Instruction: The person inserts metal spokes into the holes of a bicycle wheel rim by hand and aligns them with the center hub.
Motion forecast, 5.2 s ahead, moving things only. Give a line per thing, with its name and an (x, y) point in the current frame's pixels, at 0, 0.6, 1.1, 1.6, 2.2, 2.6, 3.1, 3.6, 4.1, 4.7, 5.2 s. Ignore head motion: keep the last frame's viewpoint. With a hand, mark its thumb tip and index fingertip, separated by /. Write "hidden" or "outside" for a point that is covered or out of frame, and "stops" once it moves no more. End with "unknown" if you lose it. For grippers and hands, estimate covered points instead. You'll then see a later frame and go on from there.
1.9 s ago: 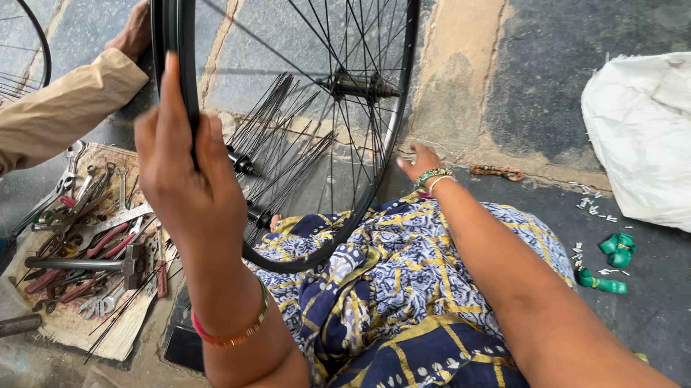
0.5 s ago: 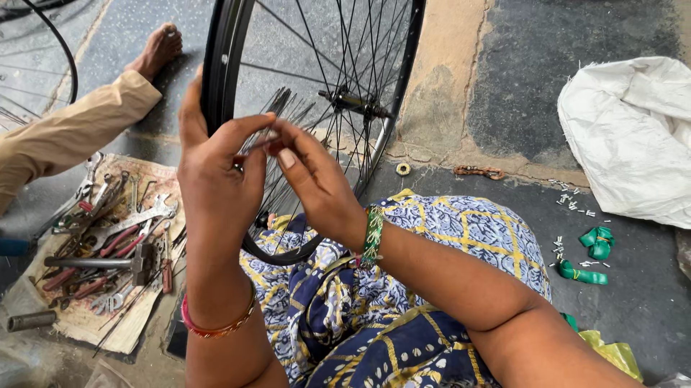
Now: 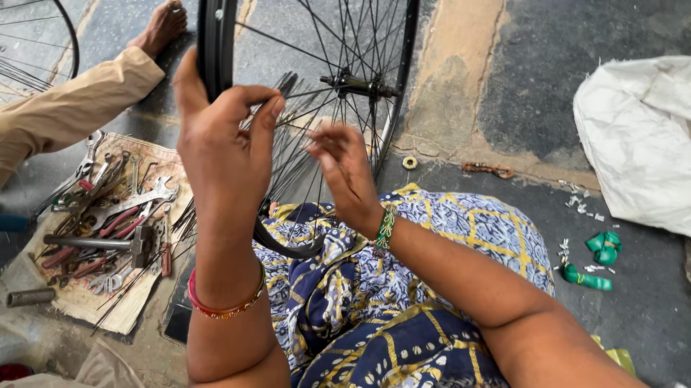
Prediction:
black spoked bicycle wheel: (329, 86) (336, 89) (336, 89) (337, 89) (342, 90) (346, 88) (347, 90) (339, 89) (344, 89) (339, 88) (328, 88)
left hand: (272, 97)/(266, 93) (274, 31)/(246, 48) unknown
right hand: (322, 157)/(320, 126) (351, 190)/(337, 179) (359, 233)/(345, 195) (345, 189)/(348, 197) (375, 116)/(382, 118) (371, 120)/(381, 122) (370, 128)/(370, 129) (384, 129)/(389, 132) (377, 128)/(384, 127) (370, 154)/(367, 147) (338, 171)/(332, 171)

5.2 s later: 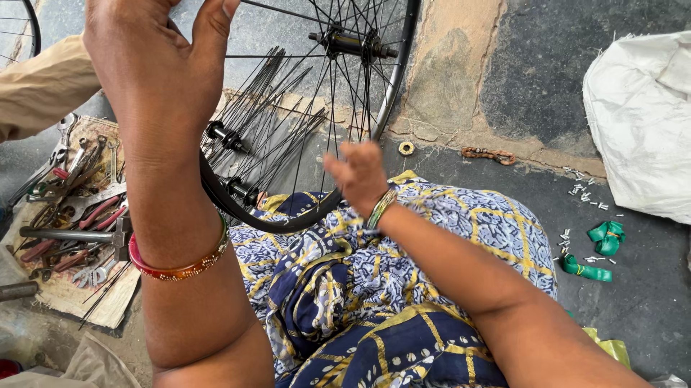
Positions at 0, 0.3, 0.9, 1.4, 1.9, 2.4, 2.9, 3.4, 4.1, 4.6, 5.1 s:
black spoked bicycle wheel: (324, 65) (324, 64) (315, 69) (296, 73) (297, 81) (297, 94) (264, 111) (278, 125) (269, 116) (288, 122) (258, 93)
small silver spoke nipple: hidden hidden hidden hidden hidden hidden hidden hidden (601, 167) (314, 197) hidden
left hand: (223, 12)/outside (225, 11)/outside (248, 32)/(226, 31) (234, 103)/(224, 47) (238, 156)/(248, 112) (258, 169)/(270, 138) (256, 198)/(259, 154) (270, 206)/(281, 164) (235, 236)/(255, 198) (279, 217)/(286, 179) (273, 224)/(278, 198)
right hand: (330, 156)/(324, 156) (321, 237)/(325, 235) (344, 144)/(333, 143) (330, 76)/(326, 84) (325, 117)/(320, 121) (326, 129)/(320, 123) (551, 164)/(574, 152) (543, 198)/(574, 178) (597, 160)/(601, 160) (347, 212)/(318, 211) (208, 224)/(160, 198)

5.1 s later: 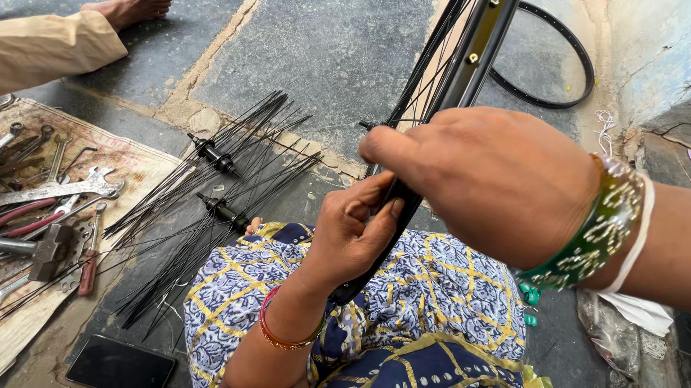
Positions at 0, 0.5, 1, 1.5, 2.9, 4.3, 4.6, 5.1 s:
black spoked bicycle wheel: (437, 102) (437, 127) (438, 126) (423, 128) (418, 122) (421, 123) (439, 123) (422, 122)
small silver spoke nipple: hidden hidden hidden hidden hidden hidden (410, 187) (394, 174)
left hand: (398, 205)/(406, 185) (400, 224)/(392, 196) (393, 220)/(395, 183) (404, 187)/(401, 183) (394, 188)/(395, 171) (383, 195)/(401, 175) (390, 198)/(385, 171) (372, 198)/(353, 166)
right hand: (421, 183)/(383, 153) (385, 210)/(389, 177) (390, 208)/(387, 170) (407, 174)/(395, 177) (407, 168)/(397, 176) (399, 185)/(385, 171) (407, 184)/(415, 178) (401, 186)/(396, 166)

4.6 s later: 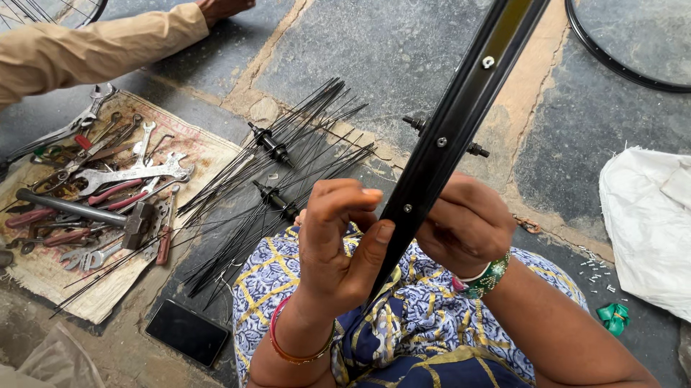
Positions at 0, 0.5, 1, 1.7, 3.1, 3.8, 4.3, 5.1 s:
black spoked bicycle wheel: (443, 138) (427, 135) (432, 135) (425, 139) (421, 143) (416, 132) (427, 125) (441, 140)
small silver spoke nipple: (408, 208) (394, 191) (404, 185) (407, 168) (427, 129) hidden hidden (475, 89)
left hand: (384, 219)/(375, 192) (372, 215)/(350, 182) (366, 245)/(360, 212) (361, 256)/(366, 240) (383, 238)/(395, 223) (317, 215)/(318, 202) (331, 226)/(335, 212) (394, 228)/(403, 200)
right hand: (409, 202)/(416, 197) (402, 204)/(396, 184) (398, 178)/(419, 183) (406, 161)/(420, 166) (545, 205)/(555, 189) (544, 231)/(557, 214) (555, 236)/(557, 234) (573, 210)/(559, 200)

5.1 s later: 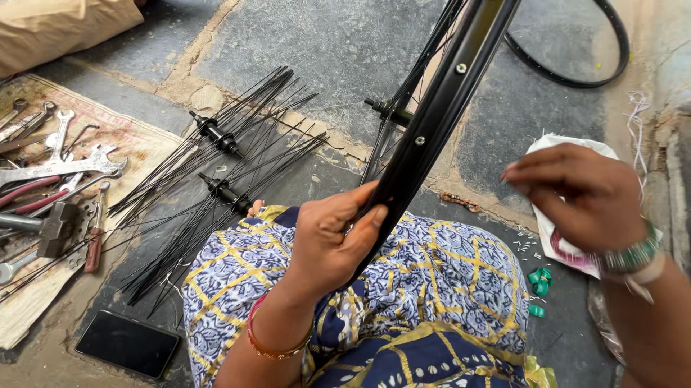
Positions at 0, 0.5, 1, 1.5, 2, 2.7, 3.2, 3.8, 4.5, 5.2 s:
black spoked bicycle wheel: (426, 119) (422, 112) (422, 118) (412, 108) (416, 109) (416, 111) (415, 111) (413, 106) (410, 111) (418, 120)
left hand: (381, 208)/(389, 179) (380, 214)/(385, 205) (380, 224)/(369, 219) (378, 209)/(384, 181) (382, 209)/(384, 209) (381, 211)/(388, 199) (378, 215)/(390, 205) (380, 210)/(390, 186) (376, 211)/(389, 199) (383, 224)/(382, 194)
right hand: (530, 187)/(518, 178) (396, 225)/(366, 208) (363, 221)/(378, 207) (409, 219)/(387, 214) (397, 205)/(371, 189) (410, 202)/(379, 185) (413, 216)/(375, 202) (372, 204)/(379, 185) (378, 217)/(379, 204) (361, 233)/(365, 226)

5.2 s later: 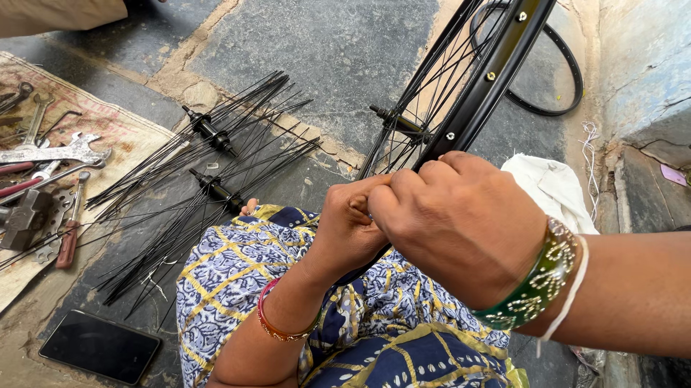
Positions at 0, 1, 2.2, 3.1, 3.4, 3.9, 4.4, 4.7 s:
black spoked bicycle wheel: (448, 119) (451, 123) (424, 171) (444, 174) (438, 164) (464, 146) (469, 121) (464, 116)
small silver spoke nipple: (490, 77) (490, 80) hidden hidden hidden hidden (525, 45) (515, 44)
left hand: (407, 213)/(406, 185) (404, 219)/(402, 211) (421, 186)/(421, 153) (436, 180)/(436, 150) (437, 152)/(429, 152) (448, 164)/(457, 138) (441, 174)/(447, 147) (436, 176)/(441, 149)
right hand: (399, 214)/(405, 207) (407, 214)/(407, 204) (389, 327)/(364, 315) (322, 301)/(311, 293) (359, 261)/(360, 272) (360, 277)/(358, 258) (367, 262)/(365, 259) (394, 260)/(390, 253)

